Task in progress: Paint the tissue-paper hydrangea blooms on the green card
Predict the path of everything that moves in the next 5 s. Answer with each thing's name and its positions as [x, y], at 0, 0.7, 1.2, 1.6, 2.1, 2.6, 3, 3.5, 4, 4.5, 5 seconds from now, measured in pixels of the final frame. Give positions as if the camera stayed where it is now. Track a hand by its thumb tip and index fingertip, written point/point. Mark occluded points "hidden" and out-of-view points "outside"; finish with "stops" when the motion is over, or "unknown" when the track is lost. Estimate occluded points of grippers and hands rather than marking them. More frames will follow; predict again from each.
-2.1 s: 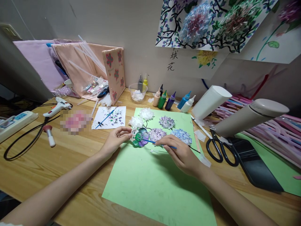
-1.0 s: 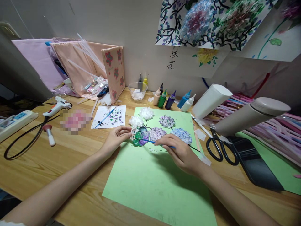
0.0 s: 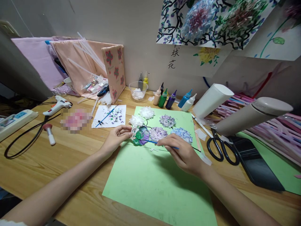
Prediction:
blue paintbrush: [159, 144] [159, 143] [159, 143] [159, 143] [162, 140] [200, 117] [198, 119] [197, 117] [200, 117] [207, 116] [166, 141]
right hand: [166, 147]/[158, 145] [165, 148]/[156, 147] [165, 148]/[156, 146] [165, 146]/[157, 145] [170, 142]/[161, 141] [218, 106]/[204, 114] [208, 110]/[197, 114] [206, 111]/[195, 116] [211, 110]/[199, 115] [219, 114]/[204, 118] [173, 144]/[165, 144]

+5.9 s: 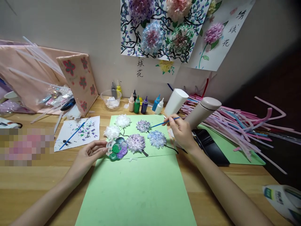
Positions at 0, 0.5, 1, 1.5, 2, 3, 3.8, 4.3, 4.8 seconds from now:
blue paintbrush: [164, 123] [164, 124] [165, 122] [165, 123] [162, 125] [162, 124] [144, 152] [153, 143] [163, 128]
right hand: [168, 118]/[163, 123] [168, 119]/[164, 124] [171, 118]/[165, 122] [169, 119]/[165, 123] [167, 121]/[163, 126] [167, 121]/[163, 125] [147, 153]/[139, 154] [158, 143]/[149, 144] [167, 125]/[163, 129]

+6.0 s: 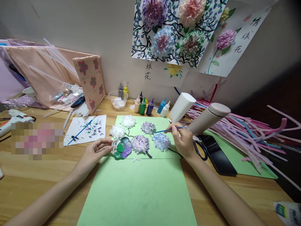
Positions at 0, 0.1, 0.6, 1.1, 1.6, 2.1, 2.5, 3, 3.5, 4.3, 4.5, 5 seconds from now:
blue paintbrush: [168, 130] [167, 131] [166, 132] [167, 139] [143, 155] [144, 152] [172, 127] [165, 130] [163, 130] [146, 153] [142, 151] [141, 154]
right hand: [172, 127]/[167, 131] [171, 128]/[166, 132] [168, 130]/[164, 134] [173, 138]/[164, 140] [150, 159]/[141, 158] [150, 155]/[142, 155] [179, 124]/[170, 127] [169, 129]/[163, 131] [167, 129]/[160, 131] [152, 154]/[144, 155] [150, 155]/[141, 154] [149, 159]/[139, 157]

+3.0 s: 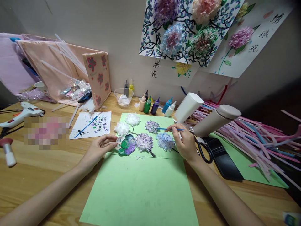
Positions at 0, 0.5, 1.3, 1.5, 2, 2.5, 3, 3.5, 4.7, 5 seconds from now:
blue paintbrush: [170, 129] [169, 129] [151, 150] [147, 149] [146, 152] [147, 152] [171, 132] [159, 130] [162, 130] [163, 129]
right hand: [175, 128]/[168, 130] [172, 129]/[166, 130] [158, 152]/[149, 152] [155, 153]/[146, 151] [153, 156]/[144, 154] [154, 156]/[144, 156] [172, 134]/[165, 133] [163, 135]/[157, 131] [165, 132]/[158, 129] [167, 133]/[160, 130]

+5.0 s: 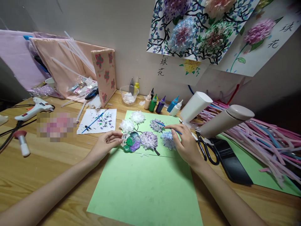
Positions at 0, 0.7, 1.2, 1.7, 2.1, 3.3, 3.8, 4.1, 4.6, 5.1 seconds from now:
blue paintbrush: [169, 128] [158, 147] [170, 126] [167, 127] [185, 137] [181, 141] [185, 139] [185, 138] [200, 138] [207, 142]
flower-shaped paint palette: [131, 142] [131, 142] [131, 142] [128, 151] [104, 137] stops
green card with tissue-paper hydrangeas: [153, 133] [153, 133] [153, 133] [153, 133] [153, 133] [153, 133] [153, 133] [153, 133] [150, 134] [149, 143]
left hand: [124, 139]/[122, 136] [124, 140]/[122, 136] [124, 139]/[122, 136] [122, 144]/[121, 141] [96, 122]/[97, 123] unknown
right hand: [173, 131]/[166, 129] [164, 150]/[156, 151] [175, 128]/[167, 126] [173, 128]/[166, 127] [193, 143]/[185, 138] [187, 145]/[178, 140] [190, 144]/[183, 137] [190, 144]/[182, 139] [219, 149]/[211, 145] [227, 153]/[219, 148]

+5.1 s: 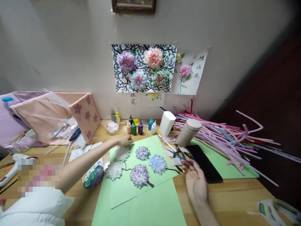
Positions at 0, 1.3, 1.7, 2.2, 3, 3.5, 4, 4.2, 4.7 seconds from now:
blue paintbrush: [180, 156] [201, 161] [220, 159] [193, 160] [166, 179] [183, 170] [173, 159] [171, 158] [160, 164]
flower-shaped paint palette: [93, 176] [93, 176] [93, 176] [93, 176] [93, 176] [93, 176] [92, 178] [95, 176] [104, 178]
green card with tissue-paper hydrangeas: [139, 168] [122, 173] [150, 178] [142, 165] [132, 157] stops
left hand: [133, 144]/[132, 142] [102, 195]/[98, 184] [146, 192]/[139, 203] [146, 182]/[143, 185] [94, 188]/[85, 166] [88, 169]/[91, 169] [90, 170]/[88, 172] [92, 169]/[90, 171] [101, 171]/[100, 172]
right hand: [194, 163]/[188, 160] [212, 167]/[207, 161] [232, 171]/[228, 165] [207, 168]/[201, 164] [167, 182]/[165, 178] [184, 173]/[185, 170] [181, 165]/[180, 166] [178, 166]/[178, 167] [170, 169]/[170, 171]

